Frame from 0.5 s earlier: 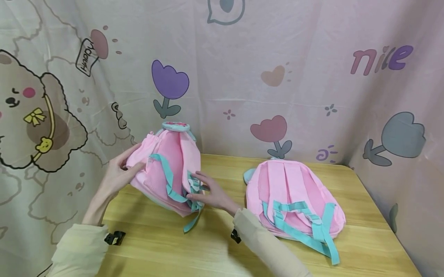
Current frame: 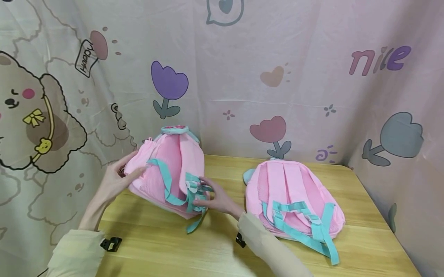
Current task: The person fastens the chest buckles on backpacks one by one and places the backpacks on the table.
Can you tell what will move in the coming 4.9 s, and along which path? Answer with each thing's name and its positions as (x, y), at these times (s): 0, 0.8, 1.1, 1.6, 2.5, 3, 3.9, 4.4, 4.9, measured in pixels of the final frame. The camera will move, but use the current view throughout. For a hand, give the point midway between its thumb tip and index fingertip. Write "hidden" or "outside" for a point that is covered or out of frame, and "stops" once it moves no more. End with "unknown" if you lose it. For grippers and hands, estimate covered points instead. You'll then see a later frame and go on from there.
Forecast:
pink backpack with teal straps and a round tag: (169, 172) (178, 184) (181, 188) (190, 192) stops
left hand: (134, 160) (138, 180) (140, 185) (149, 196) (178, 189) (187, 191) (182, 209) (182, 200) (183, 191)
right hand: (191, 191) (200, 198) (204, 198) (216, 196) (214, 199) (214, 200) (213, 200) (207, 199) (197, 200)

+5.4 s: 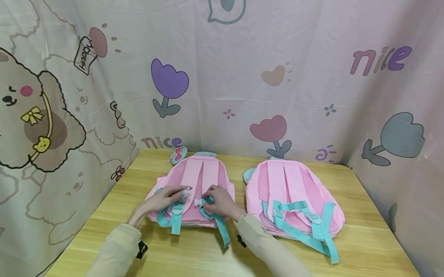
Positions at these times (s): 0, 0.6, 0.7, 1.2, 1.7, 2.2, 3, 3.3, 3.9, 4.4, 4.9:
left hand: (181, 193) (179, 195) (179, 195) (180, 196) (183, 199) (188, 198) stops

